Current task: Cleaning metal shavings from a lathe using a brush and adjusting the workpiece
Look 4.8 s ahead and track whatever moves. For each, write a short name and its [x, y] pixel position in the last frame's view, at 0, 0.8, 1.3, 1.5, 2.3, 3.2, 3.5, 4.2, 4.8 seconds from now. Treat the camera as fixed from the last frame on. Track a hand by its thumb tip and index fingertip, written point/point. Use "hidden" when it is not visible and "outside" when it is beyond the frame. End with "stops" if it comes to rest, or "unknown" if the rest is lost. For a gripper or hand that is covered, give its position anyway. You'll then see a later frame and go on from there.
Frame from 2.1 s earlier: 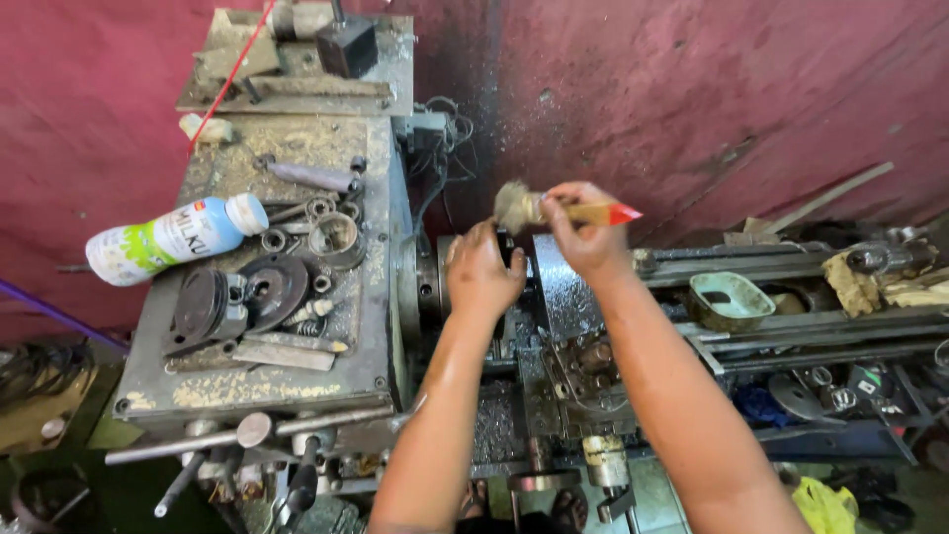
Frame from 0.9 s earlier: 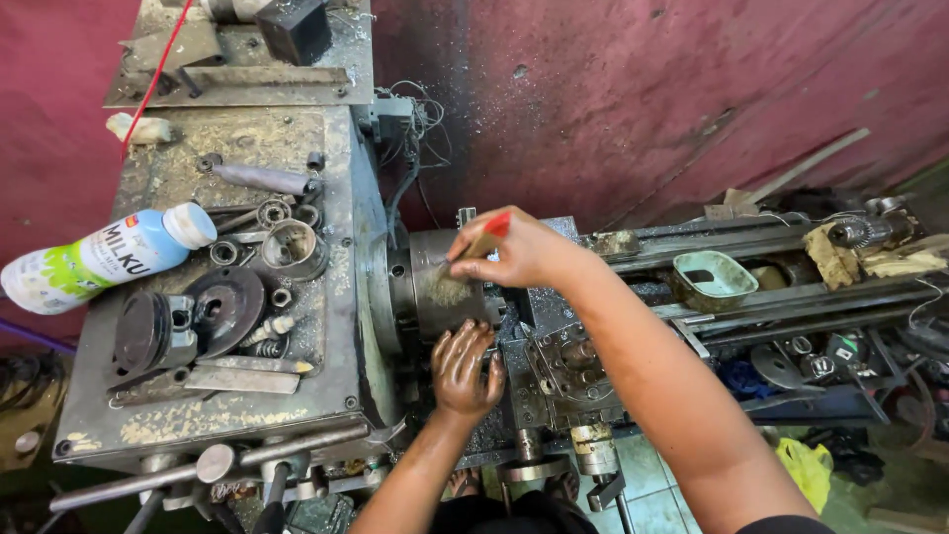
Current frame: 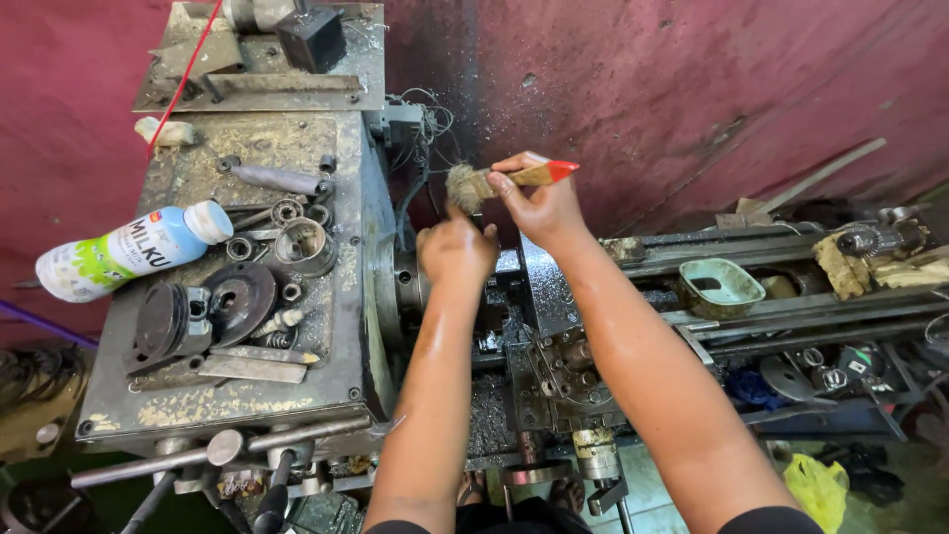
wooden brush with red tip: [510, 179] [530, 178] [522, 188] [512, 196] [509, 197] [505, 197] [496, 205] [515, 234] [528, 211]
left hand: [496, 229]/[450, 210] [485, 243]/[465, 222] [485, 258]/[470, 227] [488, 275]/[472, 237] [472, 244]/[457, 228] [504, 254]/[461, 220] [513, 279]/[452, 219] [507, 299]/[457, 253] [485, 220]/[475, 212]
right hand: [494, 173]/[491, 171] [517, 175]/[526, 181] [510, 181]/[524, 194] [498, 195]/[514, 203] [494, 198]/[504, 202] [492, 193]/[501, 194] [480, 198]/[486, 201] [496, 238]/[515, 242] [513, 202]/[522, 211]

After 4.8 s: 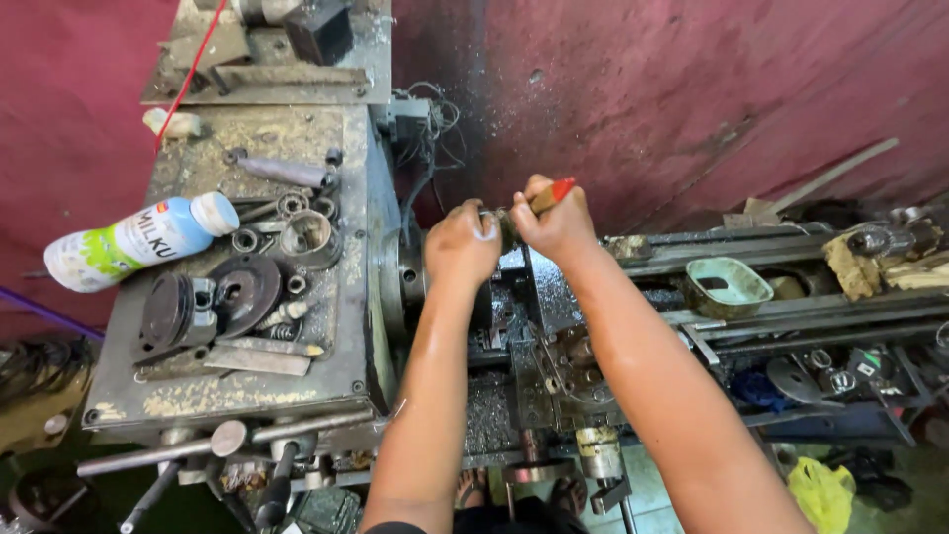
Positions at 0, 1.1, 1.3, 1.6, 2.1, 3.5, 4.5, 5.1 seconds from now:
wooden brush with red tip: [534, 206] [529, 210] [531, 205] [518, 230] [525, 209] [521, 209] [536, 199] [533, 192]
left hand: [490, 216]/[480, 208] [490, 256]/[490, 231] [487, 278]/[488, 245] [490, 290]/[490, 258] [491, 292]/[488, 260] [561, 319]/[548, 319] [523, 275]/[509, 259] [507, 231]/[499, 244]
right hand: [518, 198]/[527, 207] [518, 206]/[534, 217] [520, 200]/[536, 214] [502, 233]/[523, 235] [510, 199]/[527, 216] [511, 185]/[514, 204] [529, 179]/[526, 184] [526, 168]/[523, 181]

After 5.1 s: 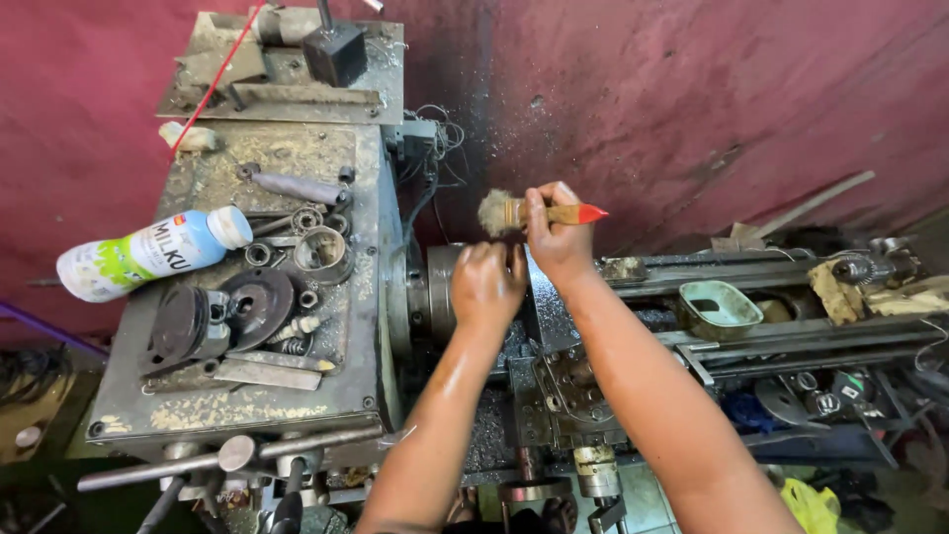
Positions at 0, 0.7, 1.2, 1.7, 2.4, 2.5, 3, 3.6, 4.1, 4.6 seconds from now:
wooden brush with red tip: [541, 214] [505, 243] [515, 235] [514, 217] [524, 246] [534, 242] [544, 286] [548, 262] [593, 285] [553, 289]
left hand: [514, 251]/[506, 263] [525, 295]/[510, 314] [527, 289]/[517, 309] [490, 237]/[481, 227] [492, 200]/[473, 224] [491, 197]/[470, 224] [482, 190]/[473, 220] [472, 182]/[483, 220] [496, 195]/[482, 224] [513, 228]/[494, 233]
right hand: [536, 191]/[531, 203] [483, 233]/[496, 245] [501, 231]/[510, 234] [495, 226]/[505, 228] [509, 245]/[514, 244] [521, 234]/[526, 236] [528, 285]/[525, 283] [528, 266]/[534, 258] [599, 281]/[582, 272] [553, 294]/[534, 277]

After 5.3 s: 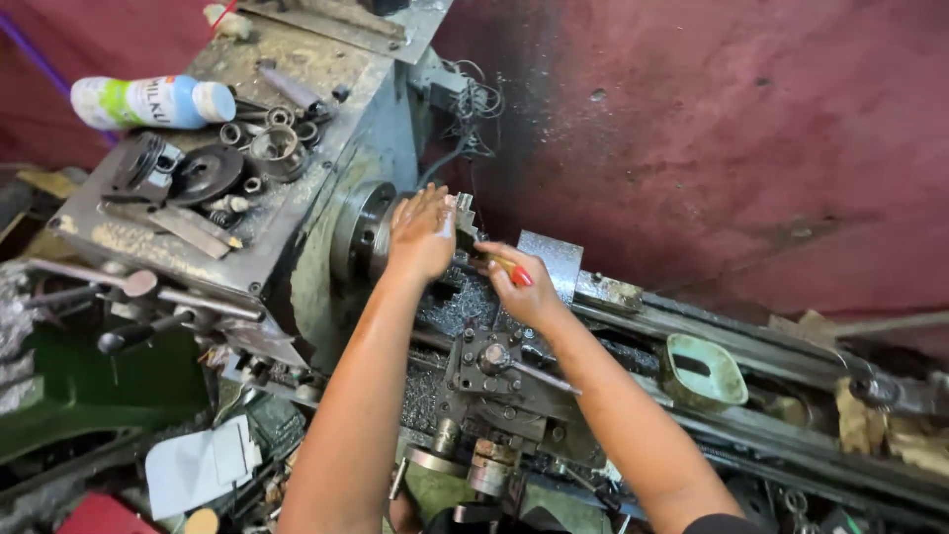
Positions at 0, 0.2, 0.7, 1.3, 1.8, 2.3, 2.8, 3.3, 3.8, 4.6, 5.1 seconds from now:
wooden brush with red tip: [497, 260] [498, 246] [493, 255] [485, 268] [496, 247] [497, 216] [493, 217] [492, 273] [493, 258] [479, 278] [477, 257]
round metal lathe chuck: [415, 242] [412, 246] [400, 248] [398, 246] [402, 247] [400, 245] [394, 246] [405, 240] [397, 246] stops
left hand: [451, 202]/[445, 191] [441, 211]/[437, 194] [428, 202]/[420, 202] [423, 196]/[411, 199] [440, 204]/[426, 203] [430, 206]/[426, 203] [429, 216]/[404, 200] [422, 282]/[394, 250] [446, 184]/[442, 193] [430, 182]/[433, 202] [442, 193]/[434, 209]
right hand: [494, 267]/[476, 247] [499, 259]/[479, 239] [494, 261]/[476, 248] [480, 274]/[470, 268] [487, 249]/[469, 244] [492, 219]/[475, 219] [489, 215]/[475, 219] [493, 272]/[480, 276] [484, 251]/[479, 254] [473, 275]/[469, 276] [473, 253]/[473, 254]

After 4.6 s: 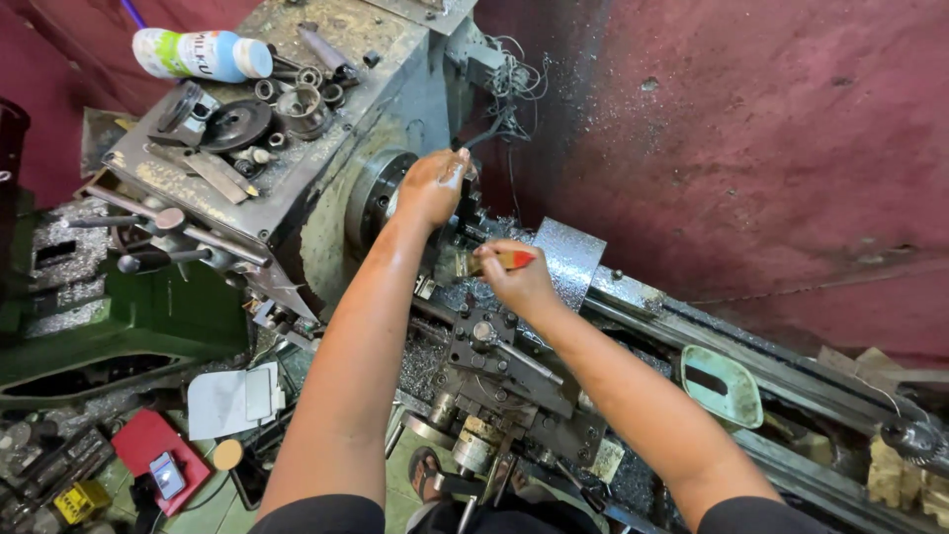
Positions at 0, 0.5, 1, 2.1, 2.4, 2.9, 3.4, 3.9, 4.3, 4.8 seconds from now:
wooden brush with red tip: [486, 263] [498, 243] [516, 218] [495, 199] [504, 240] [524, 237] [514, 234] [517, 212] [512, 203] [520, 192]
left hand: [461, 156]/[463, 177] [472, 171]/[463, 185] [439, 224]/[435, 230] [424, 284]/[429, 280] [424, 288]/[430, 282] [480, 167]/[475, 175] [483, 170]/[472, 171] [453, 215]/[446, 208] [440, 232]/[432, 236] [432, 233]/[428, 241]
right hand: [481, 258]/[478, 258] [494, 238]/[494, 240] [519, 209]/[504, 213] [493, 196]/[493, 208] [500, 235]/[495, 236] [530, 225]/[519, 232] [512, 220]/[507, 228] [515, 204]/[502, 205] [509, 199]/[502, 196] [518, 189]/[511, 182]

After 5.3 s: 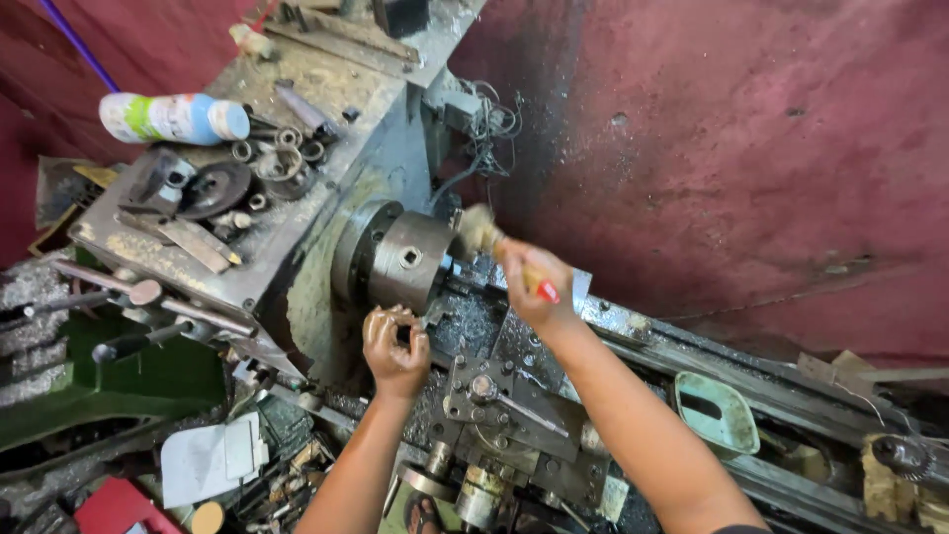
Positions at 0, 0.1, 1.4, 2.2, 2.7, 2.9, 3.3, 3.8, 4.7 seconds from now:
wooden brush with red tip: [507, 257] [496, 268] [493, 274] [475, 285] [484, 277] [478, 285] [476, 289] [476, 286] [483, 282]
left hand: [417, 328]/[413, 330] [418, 318]/[415, 313] [473, 221]/[466, 215] [472, 223]/[464, 216] [472, 221]/[465, 215] [471, 220]/[464, 214] [471, 220]/[465, 216] [470, 223]/[464, 218] [470, 231]/[460, 219]
right hand: [505, 255]/[505, 248] [496, 269]/[491, 264] [498, 262]/[493, 269] [464, 281]/[460, 283] [481, 268]/[474, 267] [472, 275]/[468, 275] [470, 293]/[464, 284] [460, 292]/[452, 285] [480, 278]/[471, 272]

